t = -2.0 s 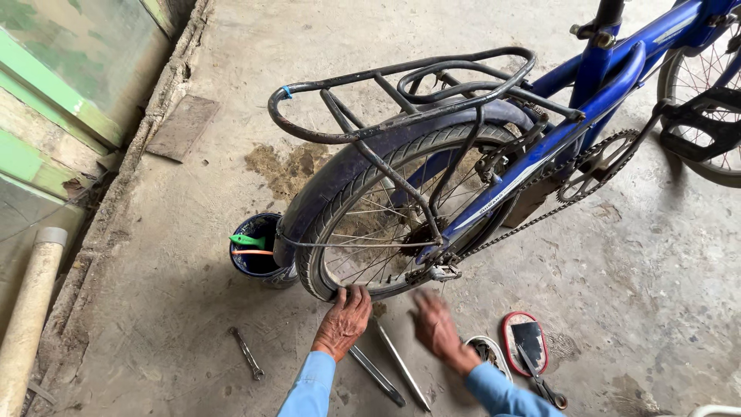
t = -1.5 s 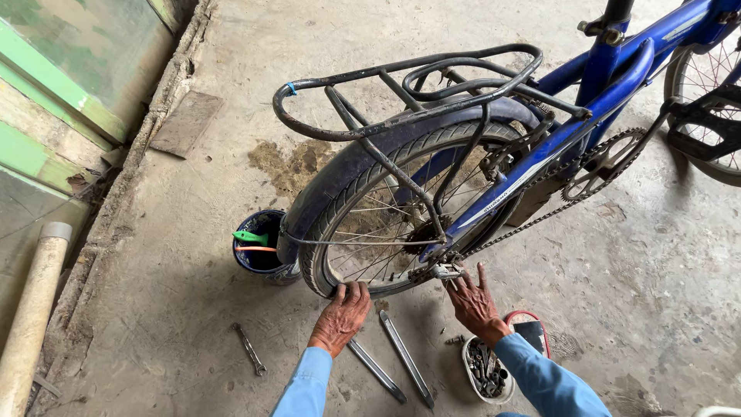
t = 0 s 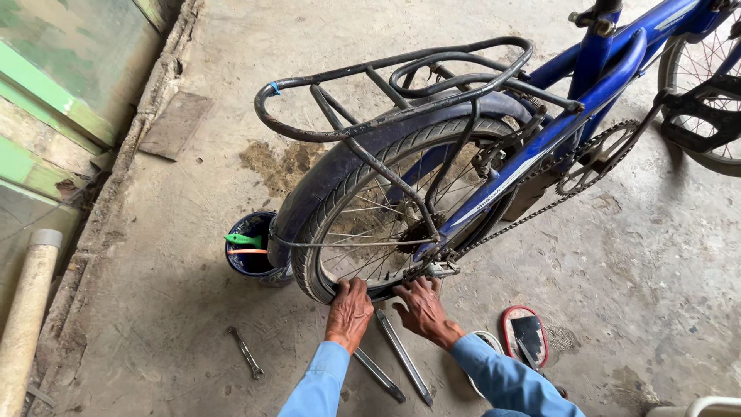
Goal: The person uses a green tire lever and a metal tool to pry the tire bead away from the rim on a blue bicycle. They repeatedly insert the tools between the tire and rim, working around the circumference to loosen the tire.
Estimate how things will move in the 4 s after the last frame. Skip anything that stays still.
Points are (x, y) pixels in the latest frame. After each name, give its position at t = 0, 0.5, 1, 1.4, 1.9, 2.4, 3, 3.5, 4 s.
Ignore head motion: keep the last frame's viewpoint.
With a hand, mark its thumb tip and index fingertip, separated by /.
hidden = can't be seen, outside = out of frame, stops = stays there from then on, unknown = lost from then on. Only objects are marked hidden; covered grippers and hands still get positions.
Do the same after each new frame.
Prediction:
left hand: (358, 305)/(353, 293) (369, 308)/(367, 292) (368, 309)/(363, 302) (373, 308)/(370, 298) (373, 307)/(372, 299) (377, 308)/(378, 299) (372, 309)/(373, 302) (361, 308)/(365, 290) (358, 307)/(366, 300)
right hand: (395, 307)/(394, 289) (393, 301)/(389, 271) (396, 305)/(393, 280) (394, 308)/(393, 288) (390, 307)/(394, 293) (388, 286)/(396, 290) (387, 293)/(399, 288) (418, 309)/(426, 303) (405, 330)/(415, 300)

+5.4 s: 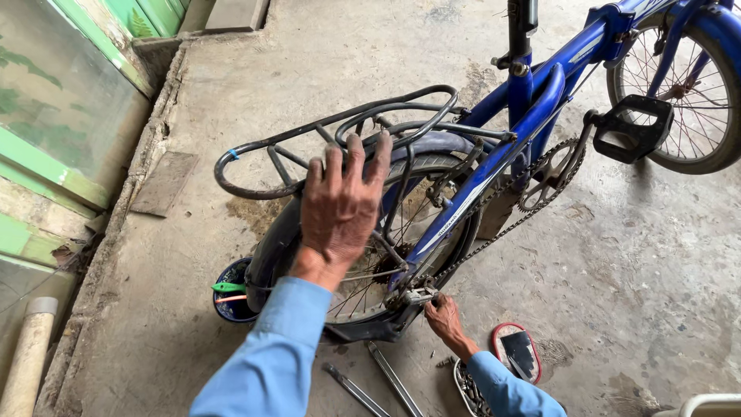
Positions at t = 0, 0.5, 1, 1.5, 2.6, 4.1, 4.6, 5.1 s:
black rubber inner tube: (391, 328) (393, 380) (397, 351) (396, 349) (384, 347) (386, 317) (387, 351) (429, 307)
left hand: (377, 166)/(385, 127) (352, 154)/(374, 123) (359, 156)/(377, 127) (353, 160)/(372, 129) (334, 269)/(335, 255) (290, 316)/(303, 301) (301, 319)/(304, 303) (397, 257)/(397, 238)
right hand: (427, 300)/(430, 303) (414, 359)/(414, 360) (472, 271)/(473, 263) (446, 235)/(463, 239) (362, 335)/(358, 316) (395, 320)/(392, 324) (379, 339)/(366, 333) (510, 136)/(507, 133)

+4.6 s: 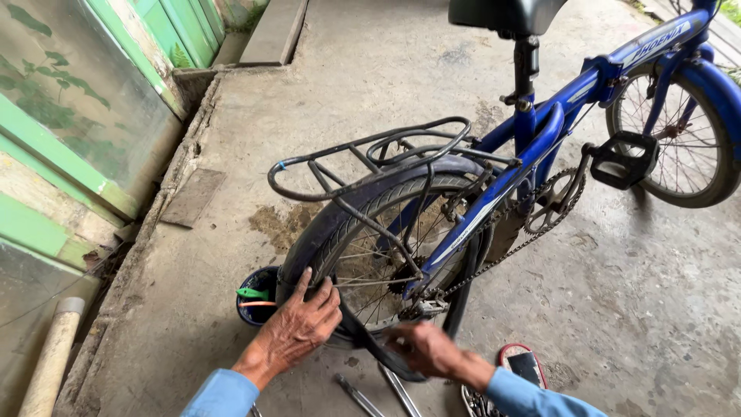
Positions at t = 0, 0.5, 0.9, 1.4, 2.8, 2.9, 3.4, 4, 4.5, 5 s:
blue folding bicycle: (504, 185) (504, 185) (500, 186) (501, 187) (496, 189) (496, 190) (494, 193) (490, 191) (489, 188) (478, 181)
black rubber inner tube: (399, 366) (439, 300) stops
left hand: (326, 321)/(329, 307) (418, 265)/(418, 248) (459, 155)/(466, 139) (465, 152)/(461, 132) (465, 161)/(460, 157) (463, 163)/(460, 159) (443, 135)/(439, 142) (447, 148)/(443, 164) (446, 142)/(442, 161) (438, 140)/(434, 155)
right hand: (396, 346)/(384, 340) (521, 161)/(518, 159) (470, 159)/(479, 164) (468, 171)/(479, 172) (464, 171)/(484, 177) (463, 171)/(485, 179) (467, 170)/(472, 174) (461, 168)/(471, 177) (460, 164)/(471, 173) (458, 162)/(461, 172)

